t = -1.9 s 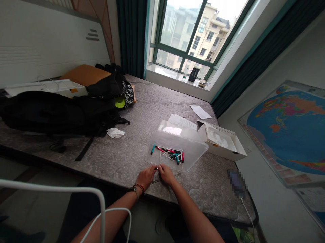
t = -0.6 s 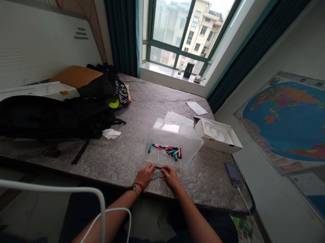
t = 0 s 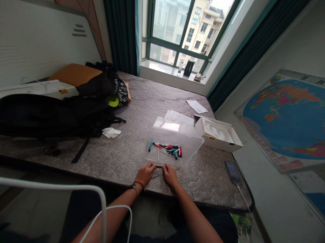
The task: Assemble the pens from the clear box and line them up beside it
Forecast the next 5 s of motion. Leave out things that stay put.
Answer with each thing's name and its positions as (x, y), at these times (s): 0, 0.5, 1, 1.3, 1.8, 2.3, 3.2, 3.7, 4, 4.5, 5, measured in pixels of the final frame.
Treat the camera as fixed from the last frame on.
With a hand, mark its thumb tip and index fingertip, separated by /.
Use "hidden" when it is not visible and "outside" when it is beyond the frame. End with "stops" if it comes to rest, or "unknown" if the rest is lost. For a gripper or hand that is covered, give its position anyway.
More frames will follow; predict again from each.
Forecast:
right hand: (163, 166)/(163, 171) (162, 166)/(163, 169) (163, 165)/(162, 169) (161, 168)/(160, 172) (158, 172)/(156, 171) (164, 144)/(162, 144) (160, 144)/(159, 144) (159, 144)/(158, 145) (161, 144)/(160, 145) stops

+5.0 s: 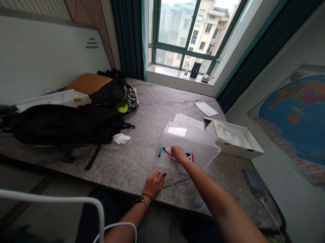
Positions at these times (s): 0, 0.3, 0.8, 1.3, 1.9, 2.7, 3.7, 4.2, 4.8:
right hand: (173, 151)/(172, 151) (174, 151)/(174, 153) (173, 151)/(173, 152) (173, 151)/(173, 153) (172, 150)/(171, 150) (170, 151)/(170, 152) (168, 173)/(165, 172) (177, 162)/(175, 161) (177, 161)/(176, 160)

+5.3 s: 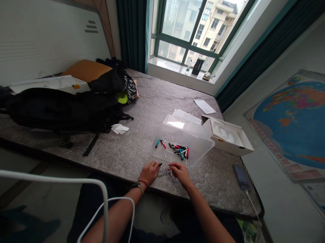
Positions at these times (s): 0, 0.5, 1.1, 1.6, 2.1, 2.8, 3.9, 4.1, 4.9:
teal pen barrel: (181, 155) (181, 155) (181, 155) (181, 155) (181, 155) (181, 155) hidden hidden (176, 150)
thin white pen refill: (171, 170) (168, 162) (168, 161) (165, 161) (168, 161) (164, 160) hidden hidden hidden
right hand: (172, 167)/(169, 166) (168, 160)/(164, 162) (167, 159)/(164, 162) (163, 163)/(162, 158) (165, 163)/(164, 161) (163, 162)/(161, 163) (182, 153)/(179, 151) (183, 152)/(181, 150) (176, 147)/(176, 144)

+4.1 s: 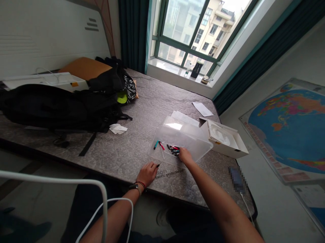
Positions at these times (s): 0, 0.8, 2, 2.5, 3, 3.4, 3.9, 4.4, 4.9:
black pen barrel: (157, 165) (157, 166) (157, 166) (157, 166) (157, 166) (156, 164) (155, 167) (156, 169) (152, 169)
teal pen barrel: hidden (175, 151) (170, 167) (174, 172) (174, 172) (172, 170) (168, 168) (164, 166) (158, 166)
thin white pen refill: hidden hidden hidden (175, 157) (159, 165) (162, 163) (159, 164) hidden hidden
left hand: (157, 168)/(158, 167) (158, 168)/(158, 168) (158, 168)/(158, 168) (158, 169)/(158, 168) (157, 170)/(159, 168) (157, 165)/(159, 165) (162, 167)/(159, 164) (164, 169)/(164, 166) (161, 169)/(160, 166)
right hand: (181, 153)/(179, 152) (175, 148)/(174, 146) (172, 170)/(169, 166) (175, 159)/(174, 158) (159, 167)/(157, 167) (167, 173)/(166, 163) (167, 171)/(168, 171) (163, 172)/(164, 169) (172, 151)/(171, 151)

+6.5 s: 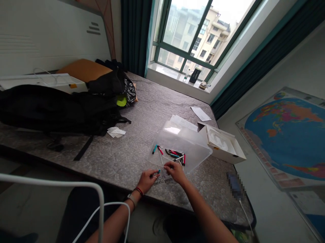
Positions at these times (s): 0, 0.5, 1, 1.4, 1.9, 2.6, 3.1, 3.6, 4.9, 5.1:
thin white pen refill: (168, 167) (163, 172) (172, 165) hidden hidden hidden hidden hidden hidden hidden
black pen cap: hidden hidden hidden hidden hidden hidden hidden (170, 152) (168, 167) (168, 169)
right hand: (165, 166)/(165, 167) (162, 174)/(160, 174) (170, 168)/(168, 166) (176, 158)/(174, 158) (173, 159)/(172, 161) (163, 171)/(163, 171) (168, 168)/(166, 166) (172, 156)/(170, 156) (167, 170)/(168, 167) (167, 171)/(167, 169)

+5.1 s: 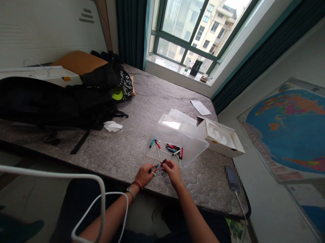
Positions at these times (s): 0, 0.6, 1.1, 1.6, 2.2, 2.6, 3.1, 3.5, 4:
teal pen barrel: (157, 165) (159, 167) (168, 170) (168, 178) (165, 178) (160, 177) (162, 180) (158, 177) (161, 179)
thin white pen refill: (154, 173) (154, 173) (152, 163) (156, 173) (158, 175) hidden hidden hidden hidden
black pen cap: (164, 162) (171, 159) stops
left hand: (157, 169)/(157, 166) (156, 169)/(158, 166) (153, 172)/(155, 163) (152, 173)/(153, 173) (156, 177)/(156, 176) (156, 177)/(156, 176) (158, 180)/(159, 178) (157, 180)/(160, 172) (156, 176)/(157, 176)
right hand: (163, 164)/(163, 162) (157, 168)/(156, 167) (170, 166)/(167, 164) (168, 180)/(166, 177) (165, 180)/(163, 177) (160, 178)/(158, 176) (159, 182)/(160, 177) (160, 178)/(159, 180) (159, 181)/(161, 175)

